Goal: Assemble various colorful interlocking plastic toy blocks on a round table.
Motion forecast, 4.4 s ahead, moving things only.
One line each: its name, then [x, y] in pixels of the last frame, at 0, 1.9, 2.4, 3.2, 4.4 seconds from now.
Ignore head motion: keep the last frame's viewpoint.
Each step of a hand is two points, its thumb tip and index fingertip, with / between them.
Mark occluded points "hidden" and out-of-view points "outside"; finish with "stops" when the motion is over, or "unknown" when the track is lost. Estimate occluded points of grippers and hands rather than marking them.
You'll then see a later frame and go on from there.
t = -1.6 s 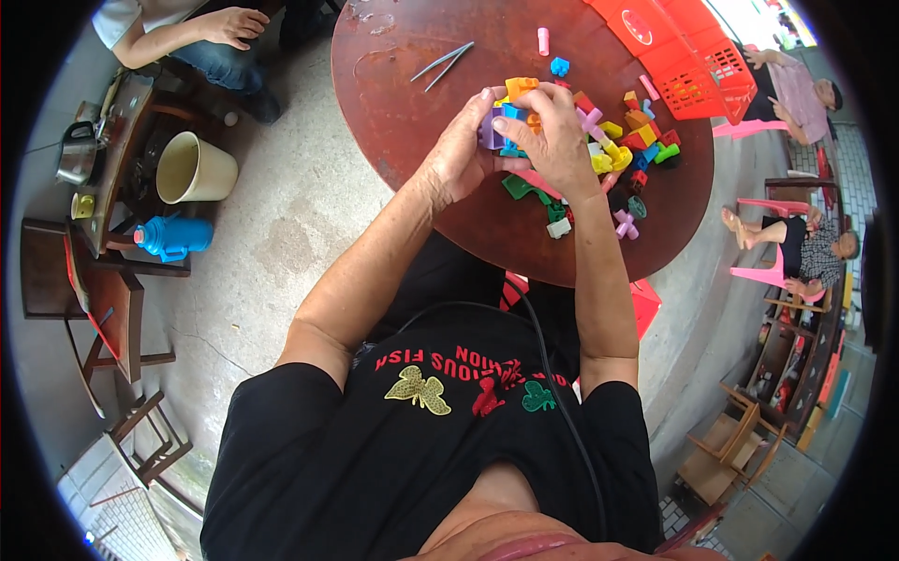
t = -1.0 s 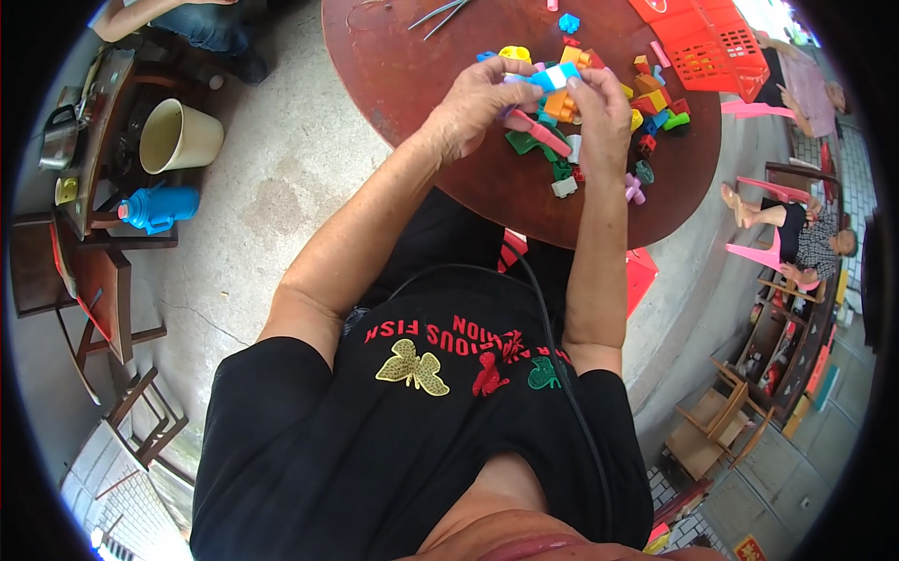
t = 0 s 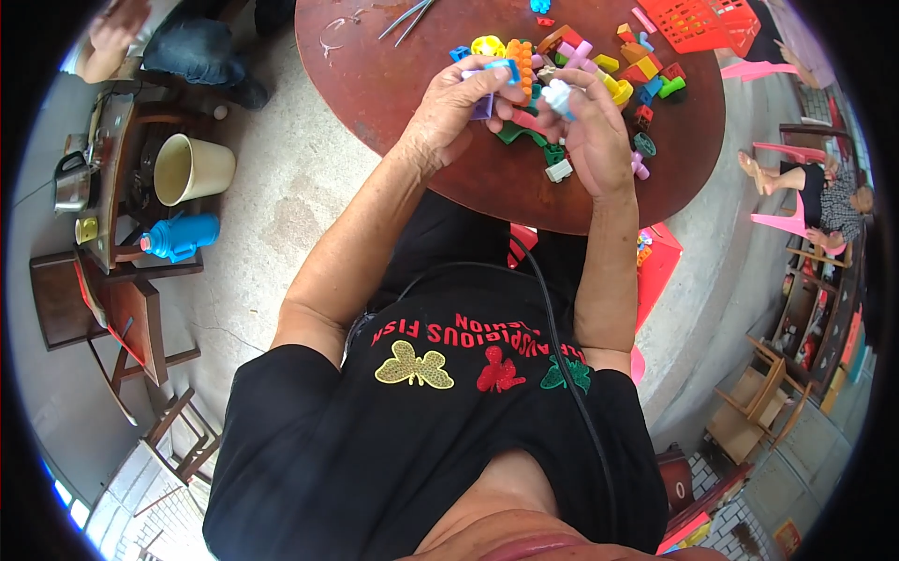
purple and blue block cluster: [487, 87] [487, 127] [512, 138] [499, 97] [682, 170]
blue and white block: [558, 97] hidden hidden [550, 111] [676, 185]
left hand: [512, 78]/[518, 82] [513, 147]/[524, 130] [531, 165]/[531, 147] [529, 114]/[526, 91] [673, 193]/[702, 165]
right hand: [572, 93]/[555, 83] [542, 111]/[547, 105] [544, 120]/[544, 114] [586, 89]/[559, 81] [708, 170]/[693, 156]

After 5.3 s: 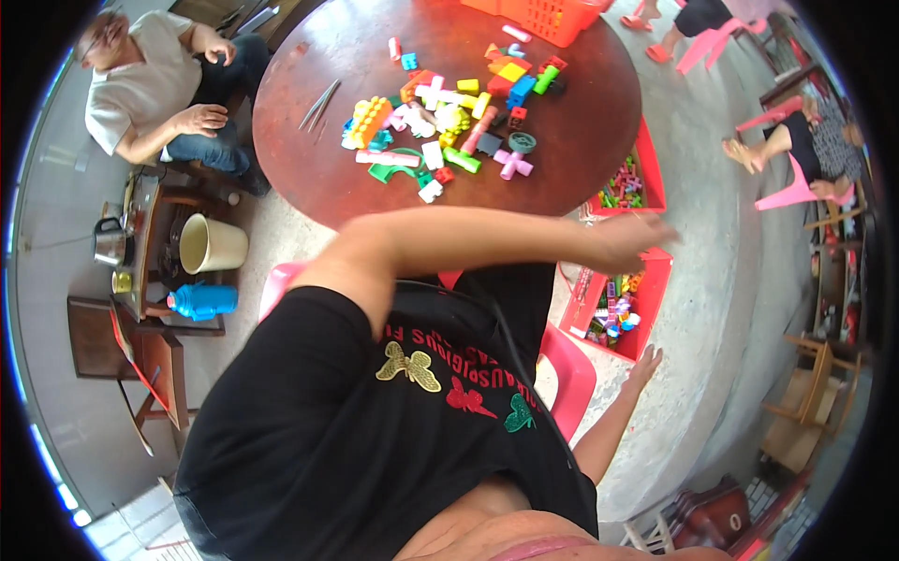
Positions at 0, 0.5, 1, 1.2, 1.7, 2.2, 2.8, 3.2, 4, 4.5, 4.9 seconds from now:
short pink tube: [395, 48] [395, 48] [395, 48] [405, 41] [423, 35] hidden hidden hidden hidden hidden hidden
small blue square block: [410, 62] [410, 62] [410, 62] [410, 62] [410, 62] [453, 63] [448, 46] [397, 43] [437, 45] [365, 96] [343, 105]
short pink tube: [517, 32] [517, 32] [517, 32] [517, 32] [517, 32] [517, 32] [517, 32] [517, 32] [517, 32] [486, 26] [457, 23]
left hand: [642, 272]/[674, 246] [311, 110]/[302, 99] [325, 85]/[324, 76] [333, 79]/[330, 64] [380, 66]/[380, 47] [457, 57]/[445, 48] [444, 55]/[452, 47] [407, 36]/[408, 39] [434, 45]/[451, 39] [363, 99]/[376, 88] [341, 107]/[353, 101]
right hand: [656, 349]/[664, 351] [652, 167]/[671, 156] [426, 47]/[426, 21] [410, 48]/[412, 30] [436, 44]/[439, 33] [702, 273]/[710, 265] [648, 469]/[648, 474] [650, 488]/[649, 497] [525, 94]/[524, 82] [491, 46]/[496, 31] [471, 59]/[475, 49]

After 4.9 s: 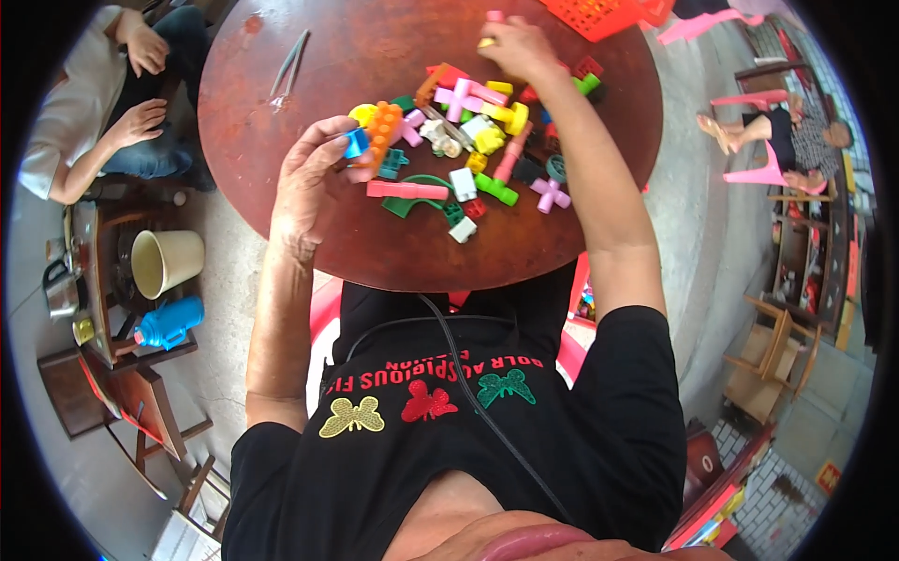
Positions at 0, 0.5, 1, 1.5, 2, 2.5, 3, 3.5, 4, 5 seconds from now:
small blue square block: [354, 142] [382, 163] [408, 180] [401, 210] [386, 209] [373, 211] [366, 208] [360, 226] hidden hidden
short pink tube: [494, 17] [346, 68] stops
red square block: [589, 69] [589, 69] [575, 87] [507, 95] [403, 152] [386, 160] [354, 164] [384, 180] [394, 188] [403, 192]
red and yellow block stack: [544, 85] [544, 85] [544, 85] [544, 85] [544, 85] [533, 60] [413, 156] [431, 184] stops
left hand: [344, 137]/[356, 123] [370, 153]/[385, 139] [396, 164]/[410, 150] [408, 171]/[424, 152] [380, 154]/[410, 138] [386, 170]/[395, 160] [377, 169]/[380, 144] [399, 204]/[397, 169] [421, 218]/[426, 186] [437, 219]/[423, 186]
right hand: [482, 50]/[484, 35] [606, 81]/[583, 63] [592, 98]/[574, 74] [522, 129]/[527, 91] [550, 76]/[527, 56] [549, 75]/[541, 51] [413, 183]/[424, 128] [432, 206]/[453, 171] [445, 201]/[450, 177] [436, 199]/[440, 165]

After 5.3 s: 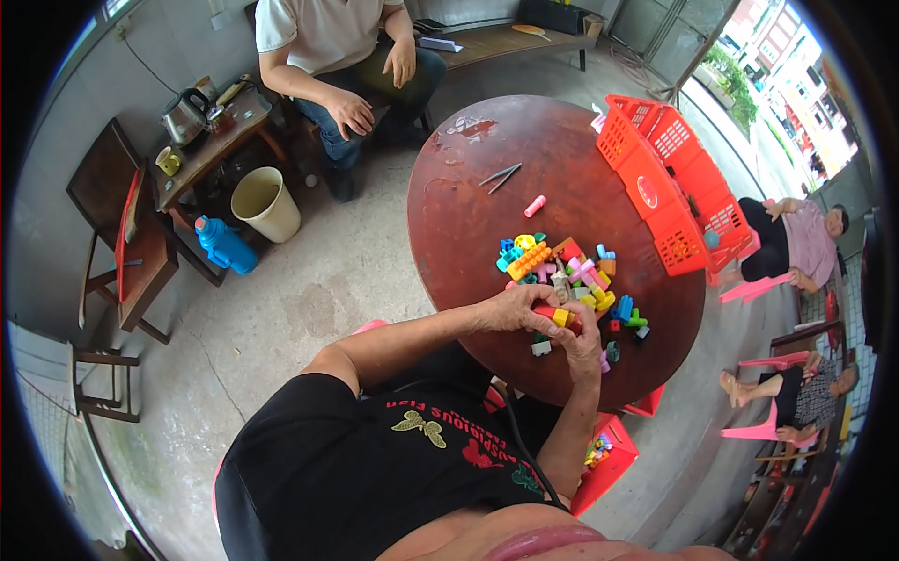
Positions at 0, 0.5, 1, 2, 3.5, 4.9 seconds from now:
red square block: [544, 310] [594, 331] [591, 330] hidden hidden hidden
red and yellow block stack: [566, 318] [609, 338] [607, 335] [573, 288] [604, 309] [656, 414]
left hand: [556, 334]/[554, 316] [601, 350]/[595, 333] [596, 350]/[586, 337] [569, 254]/[586, 267] [596, 316]/[596, 310] [673, 415]/[665, 414]
right hand: [553, 328]/[564, 312] [610, 346]/[609, 331] [606, 338]/[600, 329] [573, 300]/[596, 281] [608, 315]/[613, 305] [679, 422]/[673, 412]

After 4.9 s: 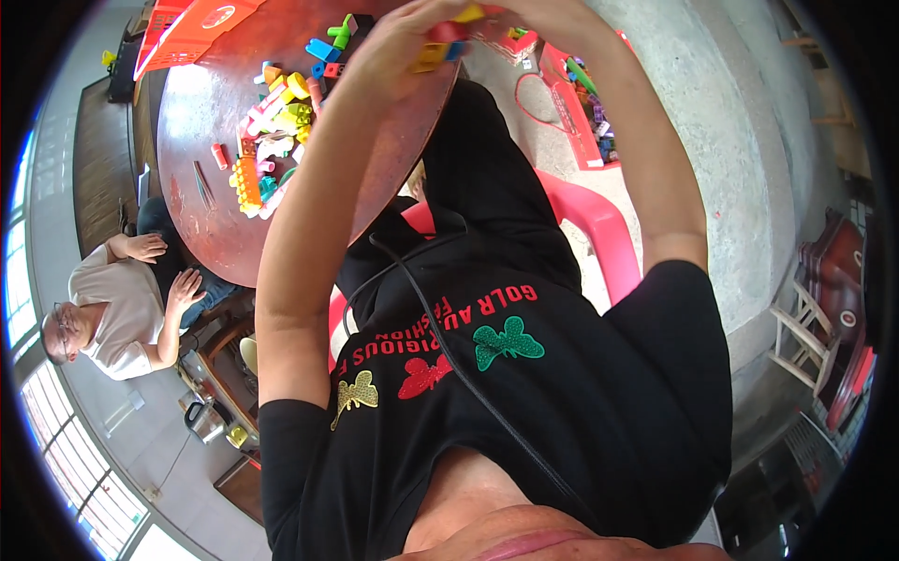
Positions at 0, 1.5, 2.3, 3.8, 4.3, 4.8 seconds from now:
pink cross-shaped tube: [244, 133] [244, 133] [266, 102] hidden hidden hidden
pink cross-shaped tube: hidden [356, 102] [356, 102] [356, 102] [363, 98] [270, 195]
lime green T-shaped tube: [327, 140] [327, 140] [327, 140] [327, 140] [327, 140] [353, 114]
long salmon-pink tube: hidden [227, 206] [207, 236] [224, 193] [190, 245] [188, 275]
left hand: outside/[473, 6] [271, 163]/[266, 153] [248, 185]/[248, 173] [244, 199]/[247, 178] [243, 191]/[245, 175] [252, 184]/[262, 161]
right hand: outside [288, 86]/[268, 79] [284, 83]/[275, 69] outside [384, 97]/[362, 87] [280, 178]/[274, 162]

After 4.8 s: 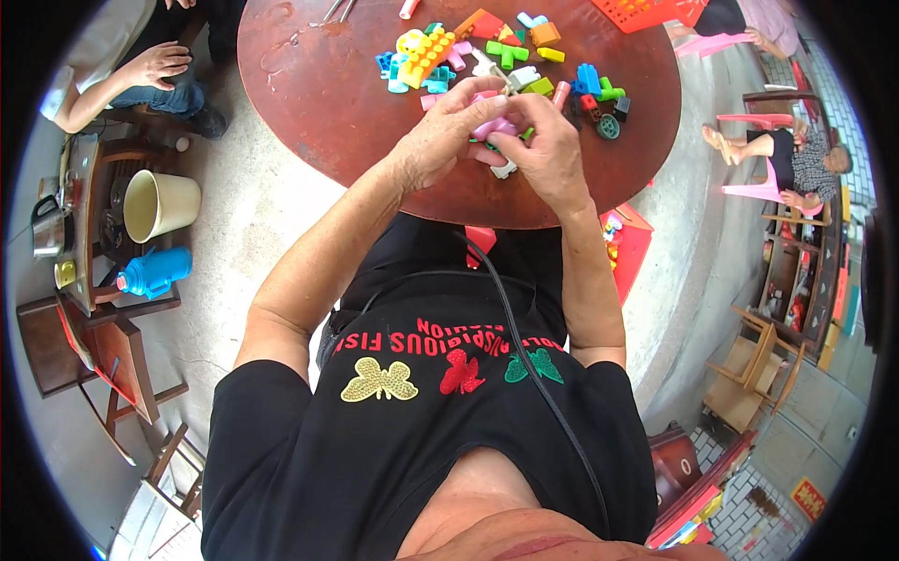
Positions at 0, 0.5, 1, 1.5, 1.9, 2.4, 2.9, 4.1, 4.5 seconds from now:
pink cross-shaped tube: [492, 123] [465, 92] [461, 92] [455, 93] [419, 68] [377, 43] [471, 103] [489, 122] [537, 126]
lime green T-shaped tube: [556, 139] [566, 140] [484, 132] [459, 86] [490, 103] [594, 125] [546, 81] [476, 100] [532, 114]
long salmon-pink tube: [560, 95] [567, 110] [502, 75] [431, 46] [461, 62] [336, 20] [450, 62] hidden [494, 103]
left hand: [506, 102]/[506, 88] [476, 82]/[485, 74] [503, 103]/[498, 103] [452, 51]/[478, 73] [479, 71]/[489, 73] [358, 18]/[372, 32] [471, 77]/[473, 48] [532, 132]/[525, 81] [523, 149]/[503, 73]
right hand: [512, 125]/[522, 108] [566, 70]/[576, 62] [509, 46]/[515, 39] [578, 54]/[571, 47] [495, 91]/[496, 89] [606, 116]/[612, 105] [583, 79]/[553, 58] [507, 101]/[491, 89] [575, 109]/[548, 91]

